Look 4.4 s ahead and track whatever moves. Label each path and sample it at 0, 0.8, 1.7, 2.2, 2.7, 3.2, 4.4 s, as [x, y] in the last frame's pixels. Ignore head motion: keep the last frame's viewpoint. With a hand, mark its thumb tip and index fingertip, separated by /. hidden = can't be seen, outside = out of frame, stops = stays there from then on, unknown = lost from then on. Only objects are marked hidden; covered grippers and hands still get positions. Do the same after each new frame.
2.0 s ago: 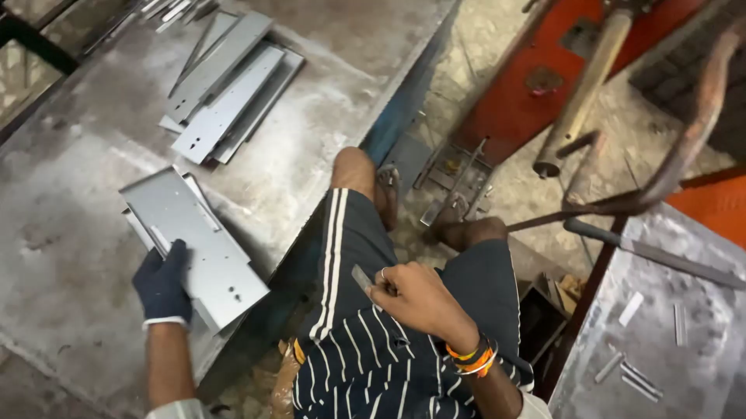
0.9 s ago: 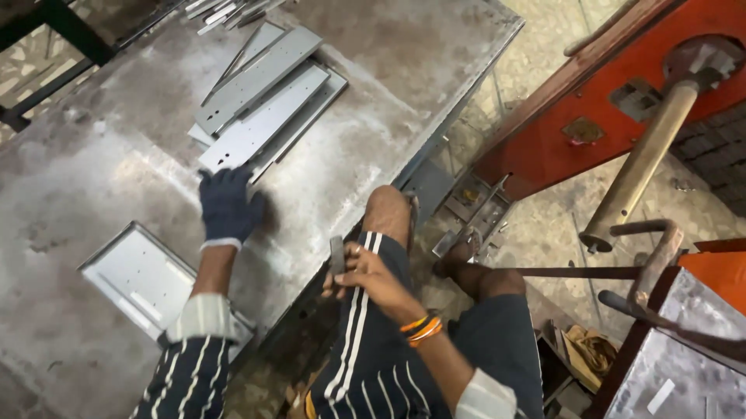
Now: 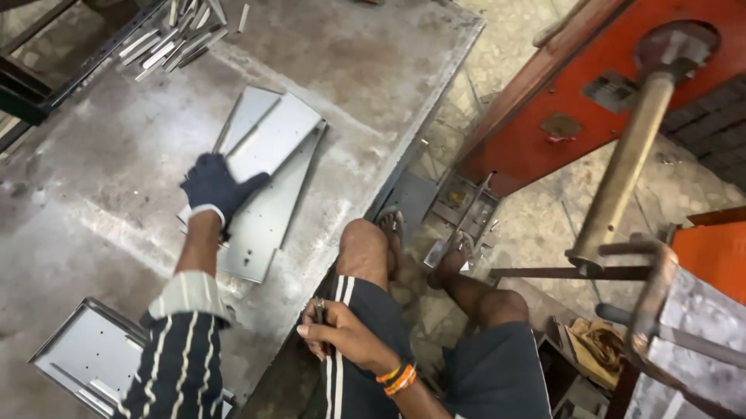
grey sheet metal panel: [259, 154] [309, 201] [506, 394] [538, 404] outside [545, 398] outside
flat dark metal gauge bar: [319, 314] [398, 344] outside outside outside outside outside
small metal angle strip: outside outside outside outside hidden hidden [679, 401]
left hand: [267, 178]/[219, 159] [291, 204]/[272, 207] [421, 376]/[498, 388] [540, 377]/[539, 362] [572, 396]/[567, 374] [551, 398]/[545, 377] outside/[667, 417]
right hand: [302, 329]/[311, 331] [388, 344]/[386, 361] outside outside outside outside outside

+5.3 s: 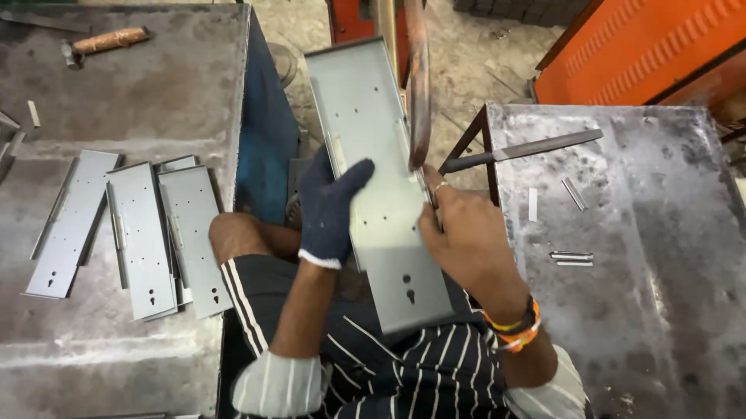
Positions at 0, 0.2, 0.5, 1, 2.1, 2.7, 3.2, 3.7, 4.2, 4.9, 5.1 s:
grey sheet metal panel: [377, 186] [382, 179] [384, 193] [362, 226] outside [100, 380] [100, 380] hidden hidden hidden hidden
grey sheet metal panel: [196, 241] [196, 241] [196, 241] [196, 241] [196, 241] [191, 250] [207, 222] [373, 261] stops
flat dark metal gauge bar: [429, 196] [429, 191] hidden hidden [287, 308] [337, 292] [420, 250] [536, 274] [560, 249] [564, 220] [557, 228]
small metal angle strip: [407, 142] [407, 141] [403, 155] [396, 177] hidden hidden hidden hidden hidden hidden hidden
small metal angle strip: [571, 256] [571, 256] [571, 256] [571, 256] [571, 256] [571, 256] [571, 256] [571, 256] [583, 245] [588, 245] [591, 245]
small metal angle strip: [574, 264] [574, 264] [574, 264] [574, 264] [574, 264] [574, 264] [574, 264] [574, 264] [579, 267] [587, 272] [590, 274]
left hand: [368, 165]/[359, 141] [368, 157]/[363, 138] [365, 171]/[364, 152] [350, 203]/[345, 180] [117, 370]/[90, 373] [163, 259]/[157, 268] [190, 223]/[193, 214] [352, 229]/[360, 231] [357, 233]/[360, 234] stops
right hand: [426, 208]/[427, 167] [426, 203]/[426, 164] [431, 219]/[429, 181] [393, 207]/[422, 223] [294, 309]/[283, 300] [341, 296]/[332, 287] [410, 257]/[418, 261] [522, 271]/[535, 279] [556, 251]/[567, 241] [552, 219]/[560, 218] [550, 227]/[564, 224]

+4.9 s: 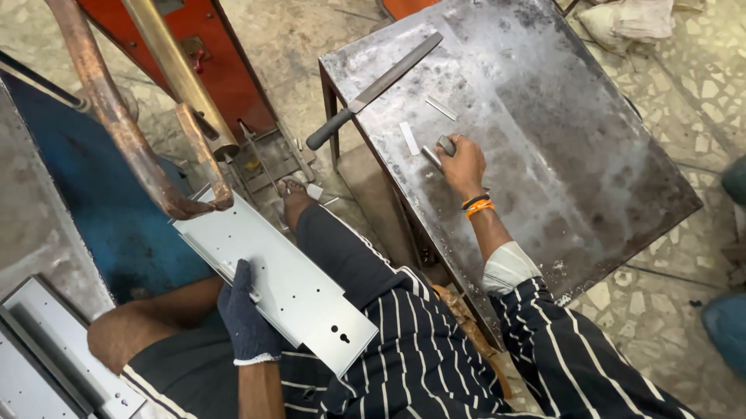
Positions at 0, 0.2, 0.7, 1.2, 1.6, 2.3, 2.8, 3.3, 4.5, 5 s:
grey sheet metal panel: [275, 279] [274, 281] [286, 271] [271, 267] [259, 283] [151, 340] [155, 318] [141, 295] [54, 358] outside
flat dark metal gauge bar: [446, 145] [445, 156] [412, 170] [302, 241] [282, 266] [263, 240] [266, 218] [265, 208] hidden [161, 410]
small metal angle strip: hidden hidden hidden [286, 259] [267, 264] [238, 234] [250, 216] [245, 195] [234, 198] hidden
left hand: [242, 269]/[251, 263] [241, 269]/[251, 265] [250, 259]/[260, 251] [281, 259]/[278, 249] [277, 269]/[277, 259] [242, 289]/[227, 265] [236, 267]/[229, 242] [221, 237]/[214, 217] [192, 258]/[189, 234] outside
right hand: [435, 149]/[443, 144] [437, 158]/[449, 148] [396, 173]/[411, 170] [288, 259]/[301, 237] [287, 275]/[275, 259] [259, 253]/[249, 220] [260, 233]/[261, 209] [258, 218]/[265, 184] [249, 255]/[277, 241] [173, 412]/[189, 398]

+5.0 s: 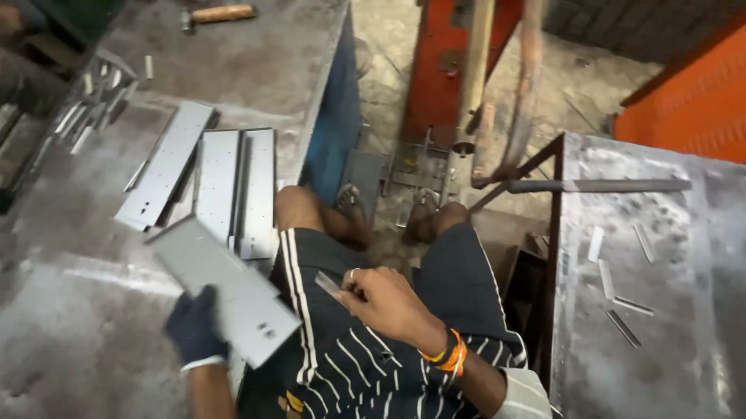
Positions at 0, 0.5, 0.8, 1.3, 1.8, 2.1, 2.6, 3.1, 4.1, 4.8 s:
grey sheet metal panel: [224, 291] [141, 315] [141, 315] hidden hidden hidden hidden hidden hidden hidden
grey sheet metal panel: [217, 186] [217, 186] [215, 199] [220, 195] [344, 224] [414, 240] [436, 249] [478, 260] [444, 259] [482, 242]
flat dark metal gauge bar: [330, 286] [325, 299] [351, 299] [366, 290] [430, 253] [540, 272] [617, 275] [535, 261] hidden [528, 231]
small metal angle strip: [605, 279] [605, 279] [605, 279] [605, 279] [605, 279] [605, 279] [607, 261] [504, 240] hidden [513, 202]
left hand: [210, 291]/[208, 289] [226, 243]/[208, 231] [239, 202]/[225, 201] [225, 194]/[213, 201] [325, 214]/[343, 203] [394, 214]/[406, 215] [406, 227]/[414, 221] [462, 246]/[464, 236] [431, 254]/[431, 244] [473, 229]/[472, 210]
right hand: [339, 294]/[347, 294] [332, 304]/[339, 306] [357, 304]/[365, 307] [372, 296]/[375, 299] [437, 265]/[432, 251] [523, 277]/[529, 268] [610, 272]/[623, 274] [517, 256]/[524, 253] [490, 255]/[512, 233] [519, 224]/[530, 206]

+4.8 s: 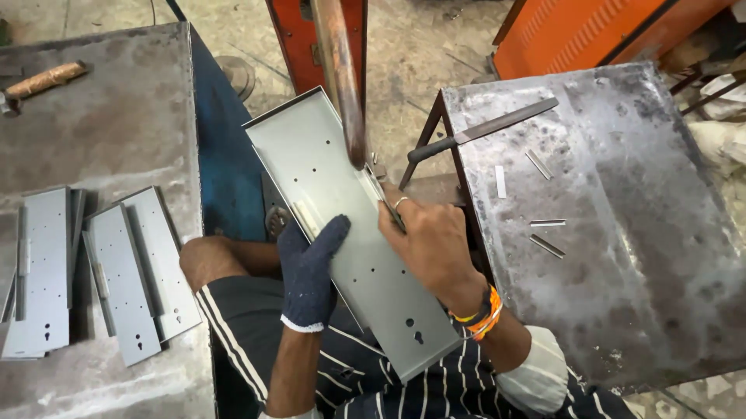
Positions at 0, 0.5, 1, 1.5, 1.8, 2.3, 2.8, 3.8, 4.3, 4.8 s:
grey sheet metal panel: [353, 235] [356, 253] [335, 206] [329, 202] [345, 205] [249, 276] [102, 409] hidden hidden hidden
grey sheet metal panel: [124, 285] [124, 285] [124, 285] [124, 285] [124, 285] [124, 285] [124, 285] [82, 257] [278, 254] [325, 256]
flat dark metal gauge bar: [390, 209] [385, 217] hidden hidden hidden hidden [240, 318] [306, 291] [456, 224] [539, 213]
small metal angle strip: [371, 186] [375, 202] [349, 158] hidden hidden hidden hidden hidden hidden hidden
small metal angle strip: [548, 222] [548, 222] [548, 222] [548, 222] [548, 222] [548, 222] [548, 222] [548, 222] [548, 222] [500, 228]
left hand: [340, 226]/[339, 207] [341, 235]/[340, 219] [319, 188]/[316, 171] [317, 178]/[314, 166] [330, 204]/[327, 185] [232, 273]/[223, 263] outside [76, 255]/[65, 278] [242, 235]/[249, 219] [302, 239]/[311, 236]
right hand: [379, 206]/[385, 186] [381, 221]/[398, 233] [384, 220]/[388, 199] [381, 225]/[388, 212] [391, 236]/[401, 238] [282, 276]/[306, 277] [254, 319]/[250, 321] [314, 293]/[305, 291] [437, 226]/[448, 220] [544, 223]/[548, 209]

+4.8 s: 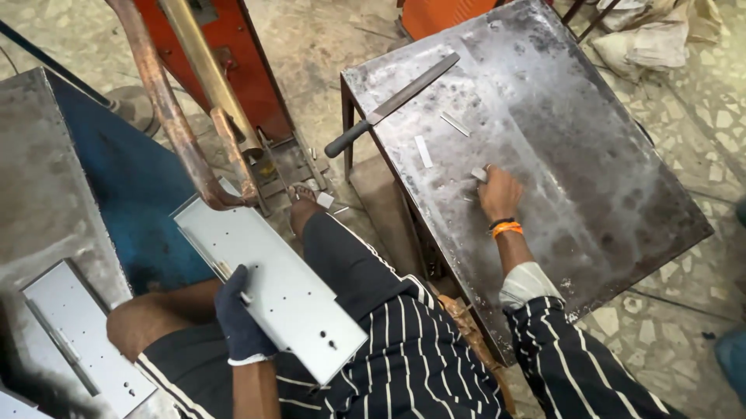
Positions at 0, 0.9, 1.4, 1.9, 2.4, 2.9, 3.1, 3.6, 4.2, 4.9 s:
grey sheet metal panel: [270, 283] [271, 287] [250, 314] [212, 326] [203, 328] [110, 289] [106, 292] [89, 349] outside outside
flat dark metal gauge bar: [479, 175] [282, 258] [308, 262] [306, 245] [299, 238] hidden hidden hidden hidden [196, 393]
small metal angle strip: [437, 210] [273, 278] [282, 258] [273, 229] [276, 237] [216, 179] [227, 182] [259, 229] hidden hidden
left hand: [238, 273]/[250, 266] [281, 277]/[280, 264] [271, 288]/[276, 276] [256, 275]/[253, 251] [248, 269]/[253, 252] [196, 210]/[198, 192] [198, 212]/[202, 195] [221, 258]/[221, 233] [128, 389]/[124, 387] [125, 369]/[60, 386]
right hand: [486, 184]/[486, 169] [288, 263]/[291, 257] [308, 264]/[312, 230] [296, 251]/[293, 222] [290, 248]/[292, 226] [281, 230]/[292, 218] [287, 234]/[287, 215] [311, 277]/[314, 263] [197, 414]/[220, 400] [209, 396]/[221, 395]

